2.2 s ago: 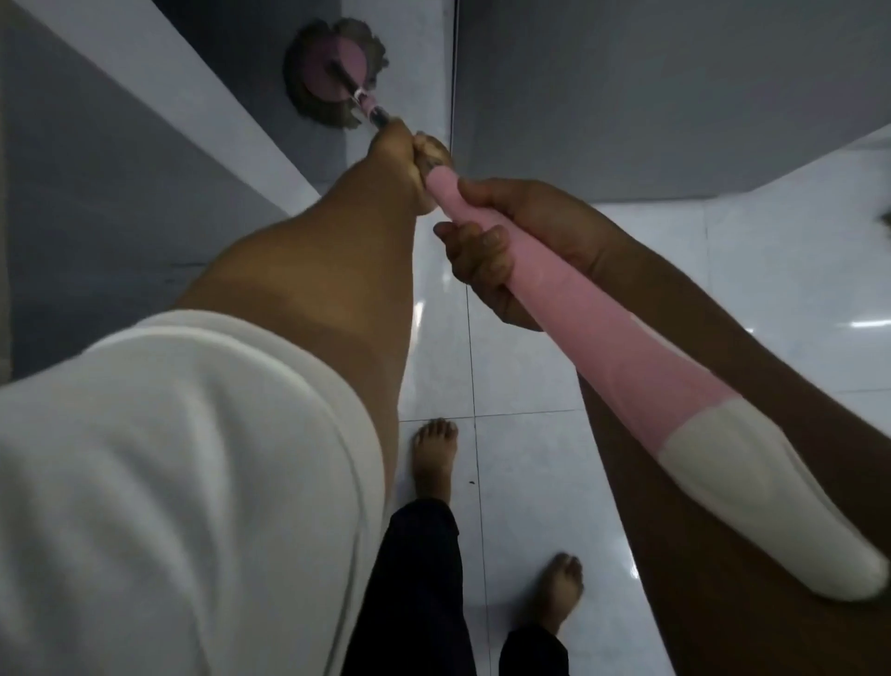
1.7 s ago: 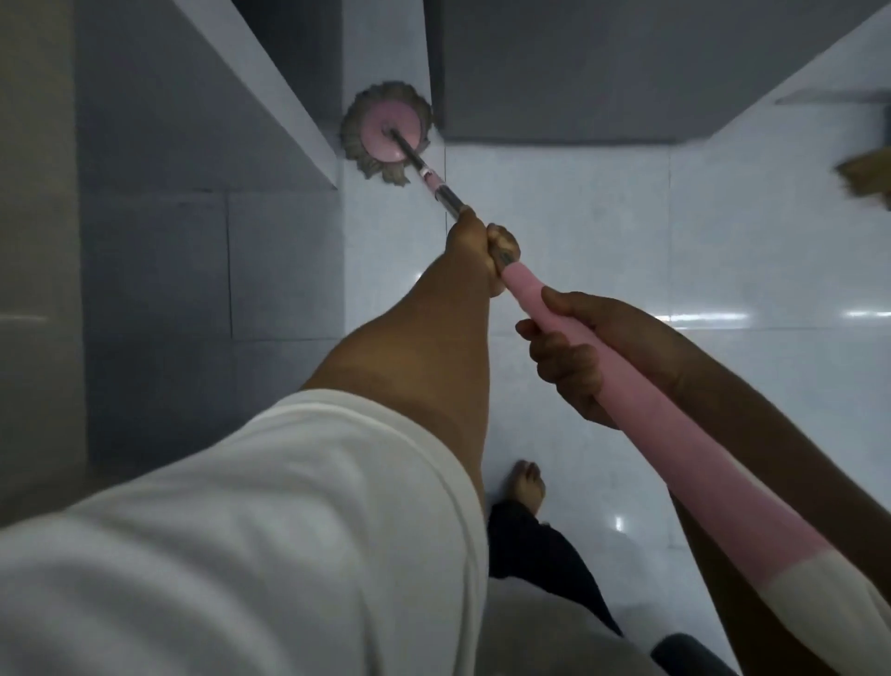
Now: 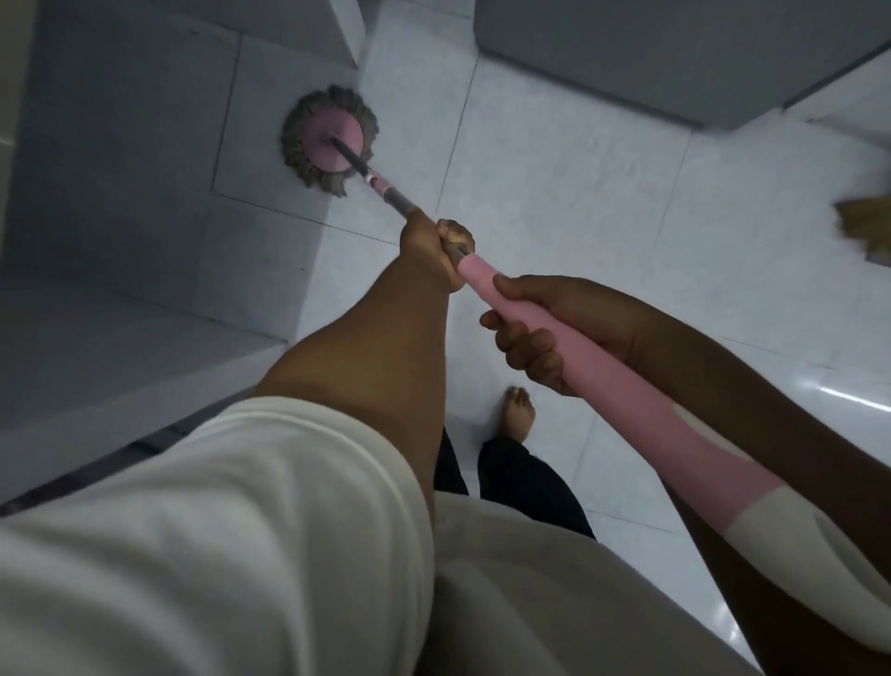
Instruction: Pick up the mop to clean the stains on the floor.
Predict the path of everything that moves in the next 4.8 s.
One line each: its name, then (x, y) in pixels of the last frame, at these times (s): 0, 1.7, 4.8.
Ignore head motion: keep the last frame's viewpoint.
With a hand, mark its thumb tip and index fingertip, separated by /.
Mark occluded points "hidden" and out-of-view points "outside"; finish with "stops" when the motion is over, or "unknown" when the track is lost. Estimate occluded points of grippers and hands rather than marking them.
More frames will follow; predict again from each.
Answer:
pink spin mop: (469, 265) (430, 224) (401, 465)
left hand: (437, 206)/(445, 231) (382, 190)/(402, 206) unknown
right hand: (487, 288)/(494, 325) (449, 238)/(460, 270) (417, 465)/(441, 497)

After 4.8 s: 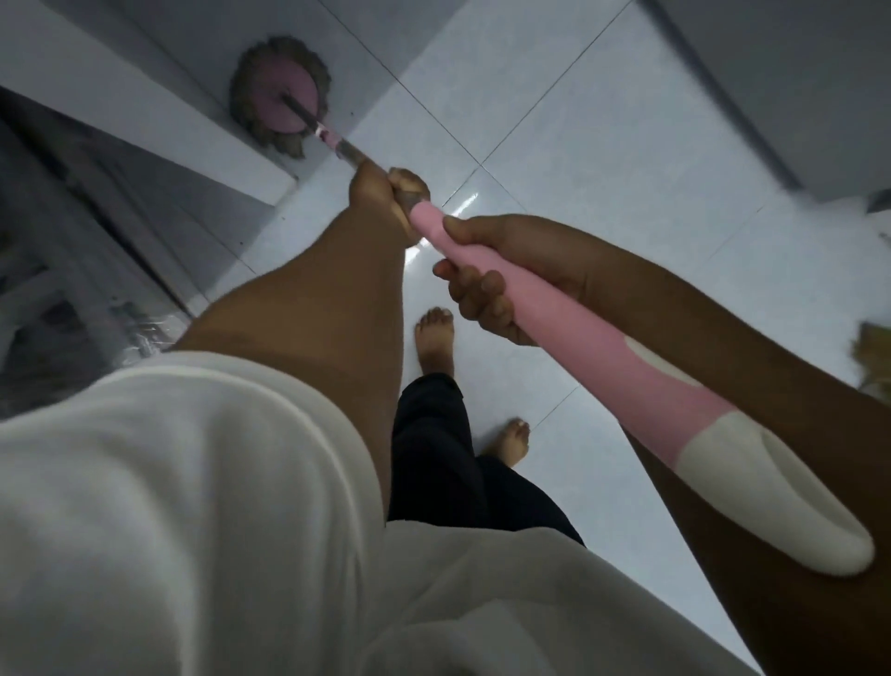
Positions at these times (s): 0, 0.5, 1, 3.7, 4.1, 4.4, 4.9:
pink spin mop: (422, 213) (720, 530) (733, 513) outside (722, 620) (864, 546) (731, 621)
right hand: (437, 230)/(448, 274) (818, 644)/(778, 667) (827, 617)/(769, 638) outside outside (848, 567)/(809, 566) outside

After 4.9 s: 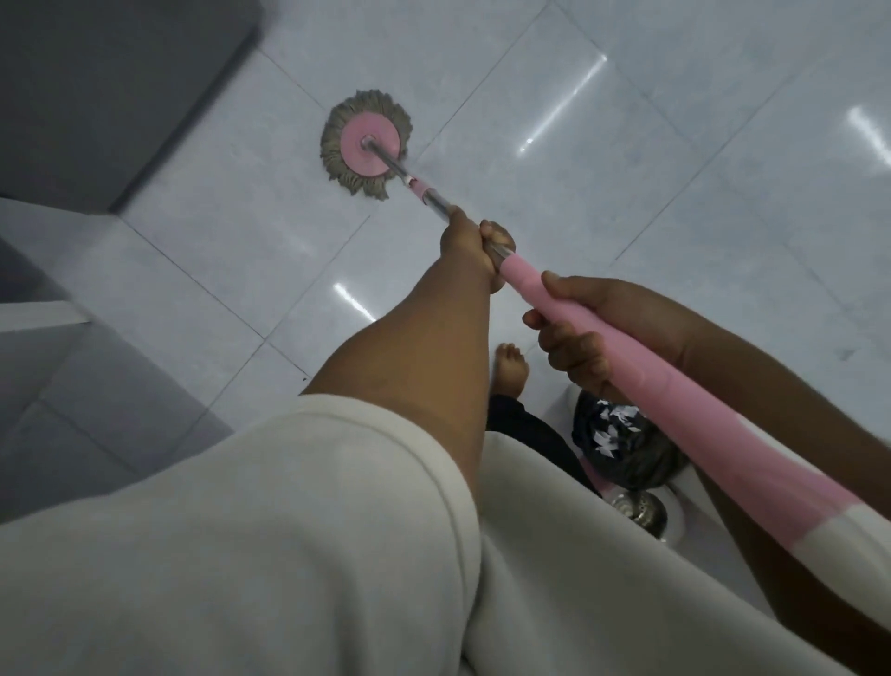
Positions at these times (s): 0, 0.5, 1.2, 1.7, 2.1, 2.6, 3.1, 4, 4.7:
pink spin mop: (511, 265) (554, 298) outside outside outside hidden hidden hidden hidden
left hand: (470, 208)/(481, 235) (513, 246)/(536, 256) (447, 29)/(443, 17) outside outside unknown
right hand: (536, 284)/(535, 324) (615, 319)/(566, 342) outside outside unknown

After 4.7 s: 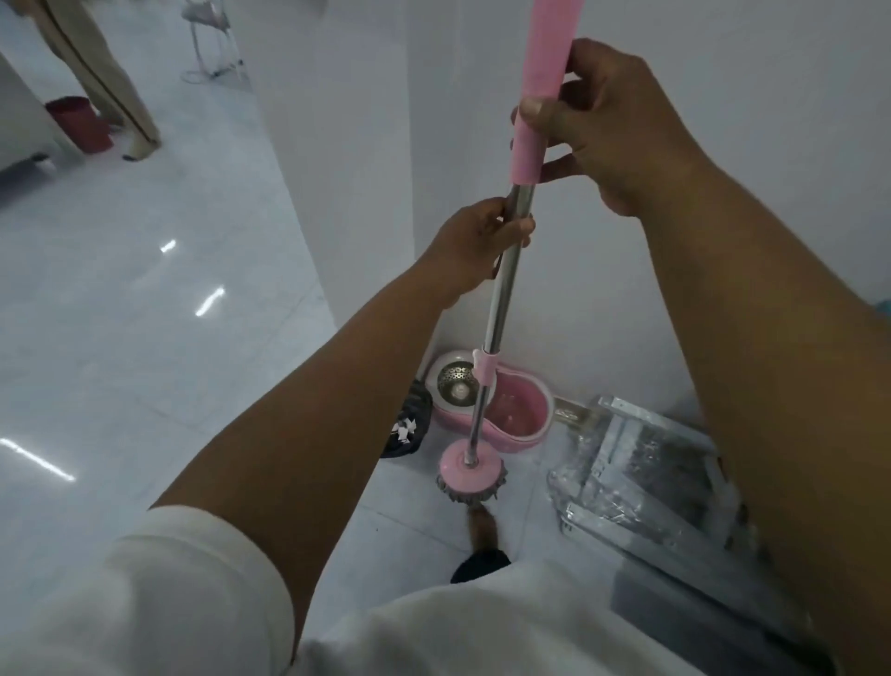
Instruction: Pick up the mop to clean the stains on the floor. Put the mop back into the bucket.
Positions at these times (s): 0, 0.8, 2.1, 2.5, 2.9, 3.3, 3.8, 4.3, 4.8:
pink spin mop: (523, 187) (507, 147) (470, 129) (474, 138) (474, 138) (474, 138) hidden hidden hidden
left hand: (530, 219)/(530, 222) (514, 172)/(507, 177) (487, 140)/(470, 147) (473, 119)/(452, 121) (384, 163)/(345, 137) (140, 292)/(58, 277) outside outside outside
right hand: (527, 102)/(530, 67) (508, 94)/(509, 72) (474, 75)/(481, 81) (486, 67)/(485, 80) (390, 136)/(396, 111) (182, 252)/(176, 193) outside outside outside

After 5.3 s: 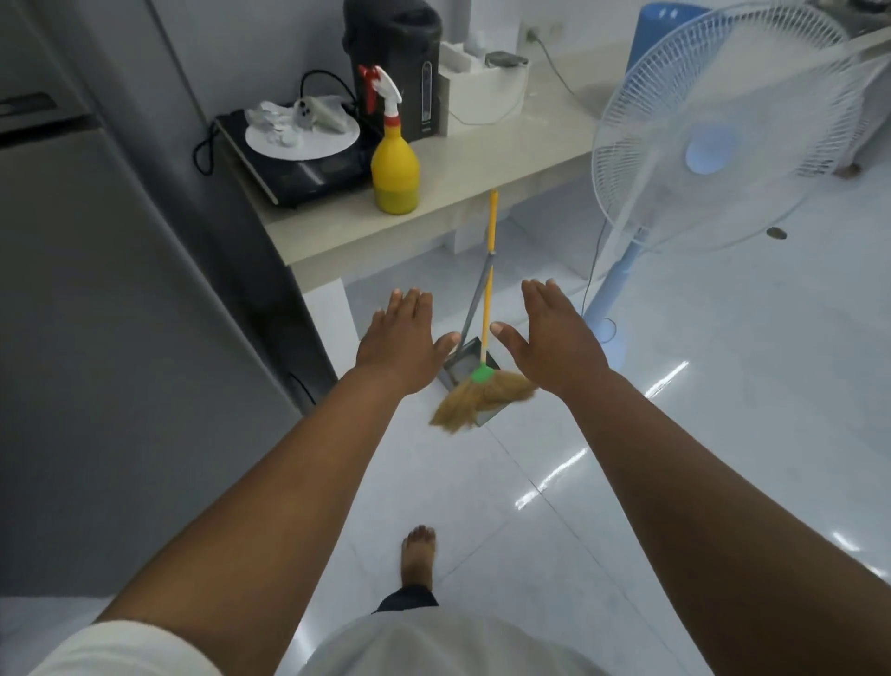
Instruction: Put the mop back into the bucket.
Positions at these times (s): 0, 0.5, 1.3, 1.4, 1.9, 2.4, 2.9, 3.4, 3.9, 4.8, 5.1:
straw broom with yellow handle: (487, 307) (487, 307) (487, 307) (487, 307) (489, 284) (510, 259) (554, 254) (629, 314) (756, 517) outside outside
gray long-handled dustpan: (466, 360) (466, 360) (466, 360) (466, 360) (490, 362) (483, 346) (503, 344) (556, 386) (621, 522) outside outside
left hand: (452, 329)/(423, 289) (463, 242)/(443, 215) (491, 241)/(473, 235) (493, 246)/(474, 242) (496, 260)/(493, 264) (517, 228)/(518, 225) (562, 213)/(558, 218) (648, 269)/(641, 278) (809, 491)/(798, 494) outside outside
right hand: (497, 322)/(529, 282) (495, 230)/(520, 208) (500, 220)/(508, 216) (495, 222)/(504, 221) (491, 226)/(495, 230) (520, 183)/(525, 191) (577, 169)/(583, 175) (686, 225)/(691, 236) outside outside unknown

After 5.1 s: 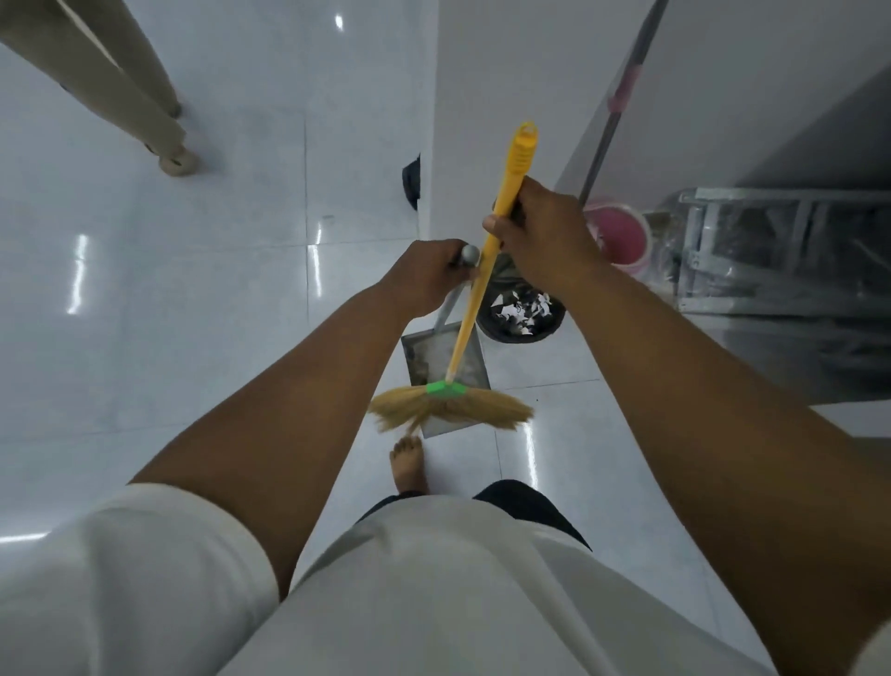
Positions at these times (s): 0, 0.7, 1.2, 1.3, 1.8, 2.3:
straw broom with yellow handle: (476, 295) (477, 233) (473, 226) (472, 226) (462, 239) (467, 224)
gray long-handled dustpan: (437, 354) (444, 285) (444, 274) stops
left hand: (472, 270)/(466, 273) (465, 235)/(464, 231) (469, 219)/(468, 217) (466, 217)/(465, 216) (459, 211)/(459, 214) (461, 197)/(454, 204)
right hand: (490, 216)/(501, 214) (484, 182)/(490, 182) (483, 167)/(488, 167) (480, 166)/(483, 167) (509, 322)/(505, 316) (478, 169)/(486, 177)

